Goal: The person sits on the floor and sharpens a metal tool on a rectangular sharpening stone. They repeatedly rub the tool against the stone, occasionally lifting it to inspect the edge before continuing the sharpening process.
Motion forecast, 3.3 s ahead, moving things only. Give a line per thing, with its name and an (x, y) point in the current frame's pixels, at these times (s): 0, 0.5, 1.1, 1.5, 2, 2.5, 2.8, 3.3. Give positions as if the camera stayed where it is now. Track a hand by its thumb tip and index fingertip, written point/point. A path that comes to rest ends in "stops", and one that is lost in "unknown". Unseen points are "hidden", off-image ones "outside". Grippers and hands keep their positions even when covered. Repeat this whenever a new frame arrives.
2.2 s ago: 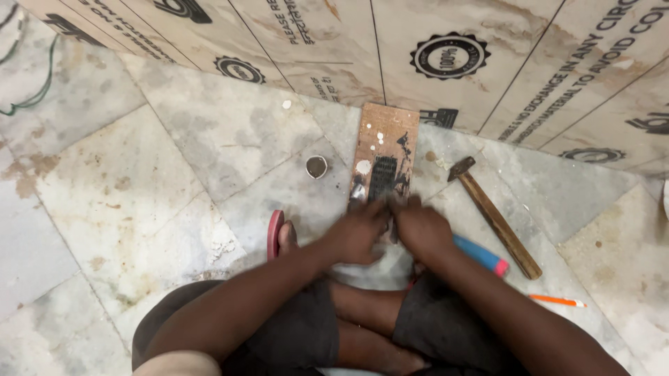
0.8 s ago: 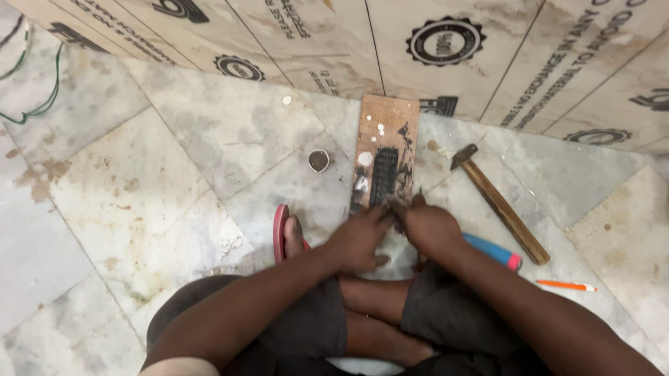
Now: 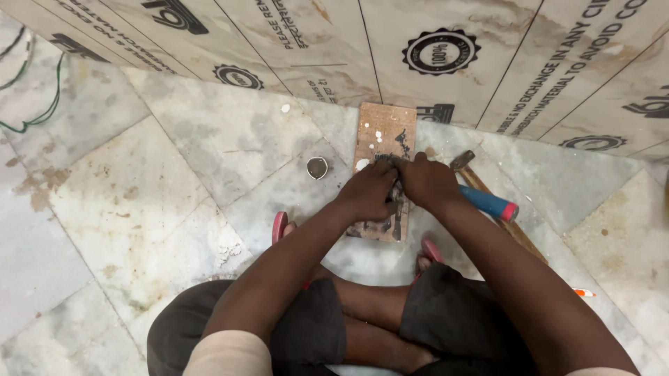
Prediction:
chisel with blue and red handle: (458, 190) (460, 192) (455, 195) (455, 199) (454, 193) (451, 196) (450, 243) (455, 239)
left hand: (392, 209)/(393, 176) (392, 211)/(394, 180) (398, 208)/(395, 182) (393, 208)/(393, 185) (391, 208)/(391, 181) (389, 213)/(390, 178) (381, 261)/(383, 223) (384, 259)/(387, 221)
right hand: (407, 174)/(395, 159) (408, 179)/(397, 162) (408, 175)/(399, 158) (406, 186)/(398, 165) (405, 182)/(396, 161) (405, 183)/(394, 162) (399, 226)/(388, 207) (403, 219)/(394, 200)

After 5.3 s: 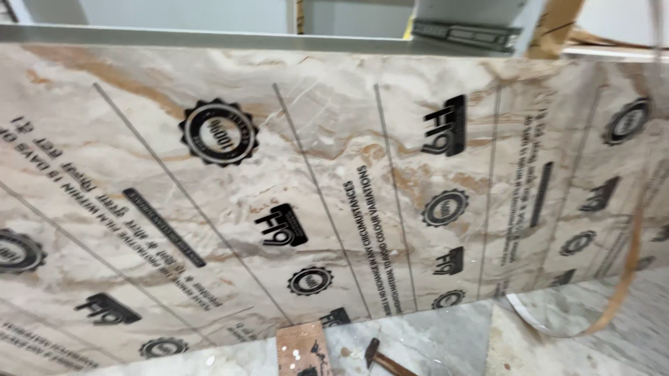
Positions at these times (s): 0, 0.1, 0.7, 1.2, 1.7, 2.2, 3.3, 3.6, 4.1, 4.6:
left hand: outside/(342, 371) outside outside outside outside outside outside outside stops

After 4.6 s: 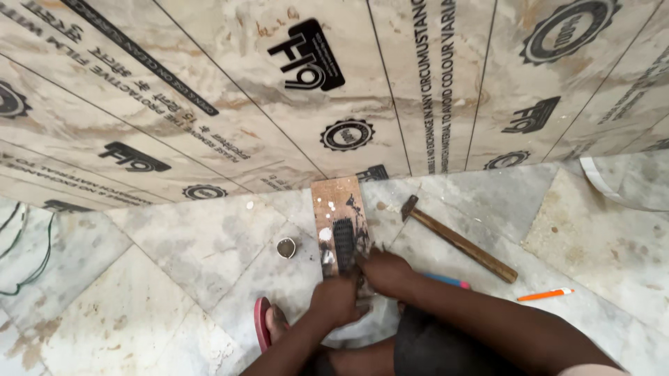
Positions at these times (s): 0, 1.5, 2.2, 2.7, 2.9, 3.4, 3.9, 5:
chisel with blue and red handle: (417, 273) (409, 258) (416, 279) (416, 280) (403, 241) stops
left hand: (369, 304)/(357, 269) (365, 286)/(354, 255) (357, 316)/(353, 278) (354, 317)/(352, 281) (350, 275)/(346, 240) (349, 272)/(346, 243) (353, 278)/(348, 246) (358, 272)/(349, 239)
right hand: (361, 263)/(362, 259) (361, 251)/(358, 242) (364, 272)/(356, 262) (363, 276)/(353, 264) (356, 243)/(352, 234) (357, 242)/(357, 241) (361, 245)/(354, 233) (360, 239)/(355, 229)

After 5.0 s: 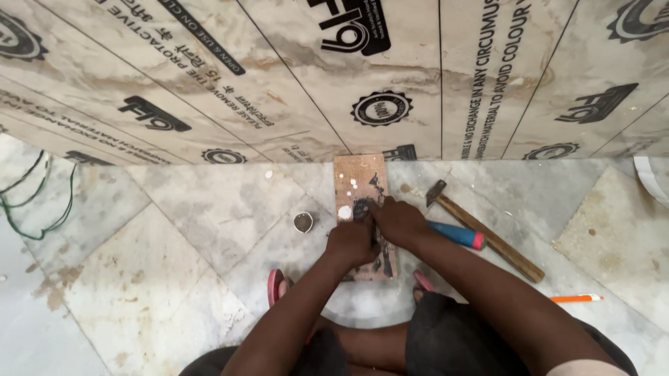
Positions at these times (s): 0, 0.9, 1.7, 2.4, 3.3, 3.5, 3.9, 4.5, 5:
chisel with blue and red handle: (428, 226) (430, 248) (431, 245) (441, 264) (435, 250) (440, 260) (443, 261) (443, 269) (440, 269)
left hand: (376, 250)/(368, 216) (375, 268)/(365, 233) (372, 262)/(366, 236) (376, 284)/(371, 253) (376, 270)/(374, 240) (380, 280)/(375, 253) (378, 282)/(374, 257) (381, 296)/(375, 257) (379, 294)/(372, 260)
right hand: (381, 217)/(376, 207) (378, 238)/(369, 225) (377, 235)/(373, 228) (387, 252)/(375, 237) (380, 236)/(380, 237) (387, 252)/(379, 240) (385, 249)/(382, 243) (388, 257)/(379, 242) (386, 260)/(378, 244)

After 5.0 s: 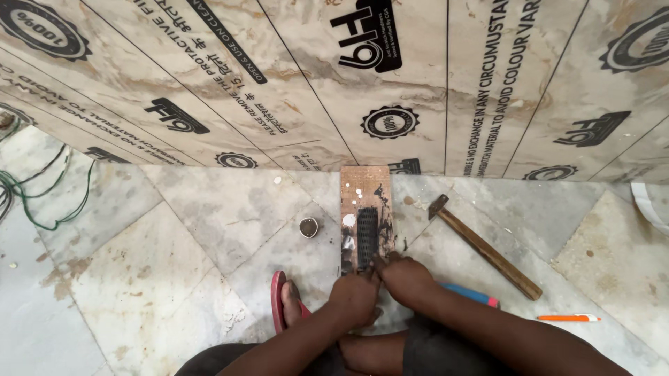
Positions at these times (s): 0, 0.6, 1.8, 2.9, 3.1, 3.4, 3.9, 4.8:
chisel with blue and red handle: (439, 284) (436, 282) (438, 256) (401, 286) (400, 286) (401, 281) (405, 283) (409, 279)
left hand: (378, 306)/(373, 273) (374, 303)/(371, 274) (381, 253)/(375, 233) (369, 255)/(365, 257) (363, 250)/(363, 254) (353, 244)/(361, 251) (352, 247)/(357, 255) (355, 243)/(346, 270)
right hand: (387, 273)/(379, 257) (384, 271)/(377, 257) (415, 208)/(403, 215) (385, 250)/(375, 267) (384, 250)/(376, 268) (382, 251)/(373, 258) (379, 253)/(372, 260) (376, 276)/(383, 276)

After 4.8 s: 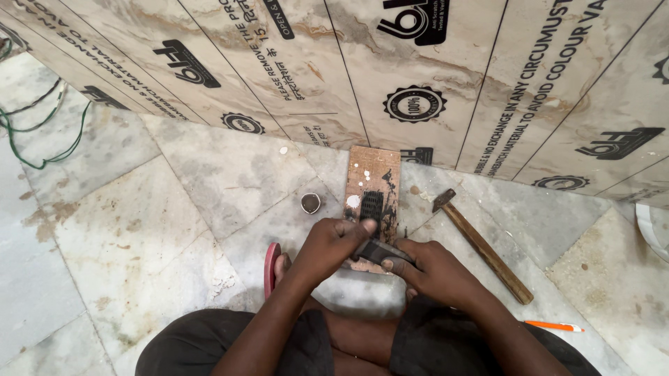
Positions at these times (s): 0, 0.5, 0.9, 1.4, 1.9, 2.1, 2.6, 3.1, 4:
left hand: (370, 228)/(355, 254) (350, 271)/(330, 254) (346, 271)/(333, 256) (334, 273)/(332, 259) (359, 222)/(362, 207) (377, 237)/(372, 213) (374, 223)/(359, 211) (370, 271)/(360, 248) (368, 238)/(361, 245)
right hand: (387, 264)/(392, 265) (396, 253)/(405, 259) (394, 251)/(402, 260) (393, 251)/(400, 259) (393, 245)/(408, 255) (388, 247)/(402, 258) (383, 253)/(396, 251) (403, 237)/(407, 250) (407, 246)/(396, 247)

